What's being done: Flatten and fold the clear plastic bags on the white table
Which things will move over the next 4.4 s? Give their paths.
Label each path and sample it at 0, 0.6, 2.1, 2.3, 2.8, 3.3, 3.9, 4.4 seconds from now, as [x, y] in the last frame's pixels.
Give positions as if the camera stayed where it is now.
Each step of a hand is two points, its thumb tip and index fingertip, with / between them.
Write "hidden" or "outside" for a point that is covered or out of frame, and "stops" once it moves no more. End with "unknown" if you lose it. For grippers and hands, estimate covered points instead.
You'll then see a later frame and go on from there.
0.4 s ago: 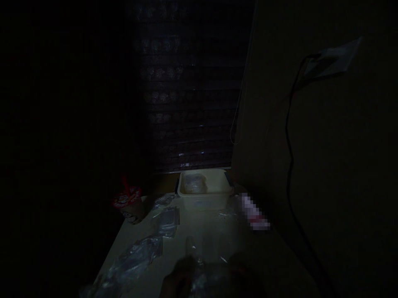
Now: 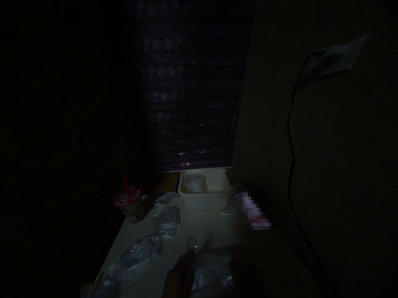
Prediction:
clear plastic bag: [211, 270] [209, 259] [208, 267] [208, 268] [213, 261] [209, 262] stops
left hand: [193, 266]/[196, 253] [188, 256]/[189, 247] [188, 266]/[187, 248] [189, 262]/[189, 247] [191, 251]/[190, 243] [196, 253]/[193, 233] [188, 257]/[186, 239] [189, 278]/[185, 266]

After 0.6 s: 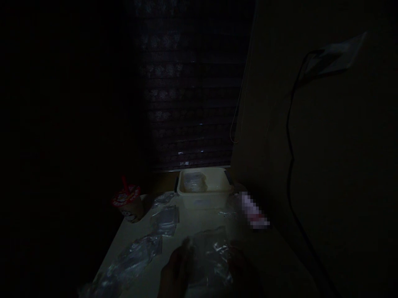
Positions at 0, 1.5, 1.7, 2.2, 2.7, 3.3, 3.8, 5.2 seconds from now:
clear plastic bag: [209, 258] [207, 266] [207, 267] [212, 260] stops
left hand: [187, 255]/[188, 246] [188, 265]/[187, 247] [188, 261]/[189, 247] [191, 250]/[189, 242] [195, 252]/[192, 232] [188, 256]/[185, 238] [188, 277]/[185, 265] [202, 276]/[200, 251]

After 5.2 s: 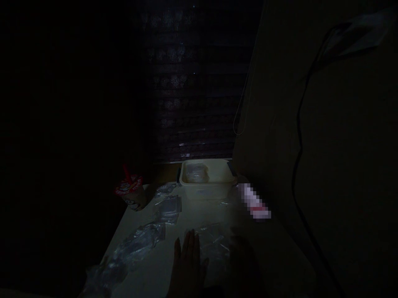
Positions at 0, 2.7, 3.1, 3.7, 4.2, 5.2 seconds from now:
clear plastic bag: [210, 248] [205, 243] [202, 240] [206, 242] [211, 241] [204, 243]
left hand: [203, 261]/[201, 238] [197, 230]/[201, 224] [192, 224]/[197, 225] [187, 231]/[190, 235] [194, 234]/[201, 219] [195, 245]/[199, 228]
right hand: [235, 255]/[230, 239] [219, 223]/[216, 216] [217, 229]/[212, 231] [220, 229]/[217, 235] [226, 226]/[219, 220] [206, 244]/[209, 228]

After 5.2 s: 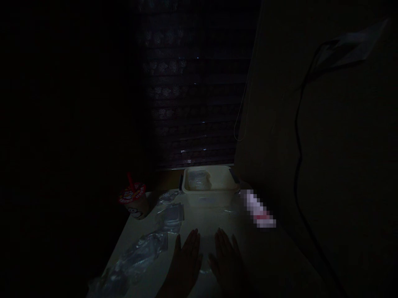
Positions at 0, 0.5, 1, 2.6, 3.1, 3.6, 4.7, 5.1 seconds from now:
clear plastic bag: [208, 253] [212, 254] [211, 256] [208, 239] [208, 237] [205, 240] [208, 238] [205, 241]
left hand: [198, 256]/[203, 237] [198, 255]/[203, 236] [197, 250]/[200, 230] [197, 234]/[202, 236] [203, 240]/[207, 223] [205, 250]/[209, 231] [195, 237]/[197, 222] [194, 236]/[194, 224]
right hand: [210, 255]/[213, 237] [225, 240]/[221, 231] [216, 246]/[213, 247] [213, 226]/[209, 230] [214, 235]/[207, 222] [202, 250]/[200, 230] [220, 231]/[214, 221] [214, 239]/[212, 238]

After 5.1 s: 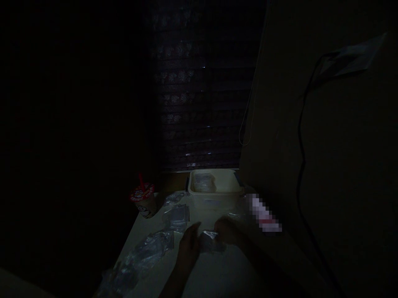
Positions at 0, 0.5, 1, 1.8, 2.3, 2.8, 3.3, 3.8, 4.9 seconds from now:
clear plastic bag: [210, 241] [208, 237] [208, 235] [210, 227] [213, 212] [204, 175] [203, 179] stops
left hand: [200, 236]/[199, 224] [203, 234]/[204, 239] [204, 234]/[203, 236] [202, 232]/[201, 237] [196, 234]/[196, 219] [197, 234]/[197, 218] [196, 236]/[196, 220] [196, 235]/[196, 220] [179, 222]/[181, 220]
right hand: [219, 240]/[216, 239] [212, 231]/[215, 237] [211, 231]/[216, 237] [215, 226]/[216, 233] [219, 209]/[226, 217] [207, 169]/[211, 172] [205, 171]/[206, 172] [214, 164]/[213, 166] [226, 223]/[219, 222]

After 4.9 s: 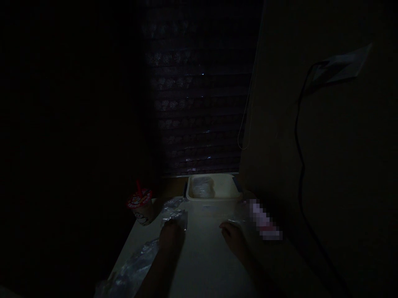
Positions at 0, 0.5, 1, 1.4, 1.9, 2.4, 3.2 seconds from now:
clear plastic bag: [176, 221] [180, 220] [196, 232] [197, 234] [197, 234] [197, 235] [203, 239]
left hand: [177, 229]/[179, 228] [181, 229]/[182, 227] [192, 238]/[197, 236] [196, 243]/[199, 237] [197, 243]/[200, 239] [199, 243]/[200, 239] [193, 247]/[202, 238]
right hand: [225, 231]/[218, 229] [225, 230]/[219, 229] [225, 229]/[219, 228] [230, 238]/[230, 229] [240, 228]/[243, 220] unknown

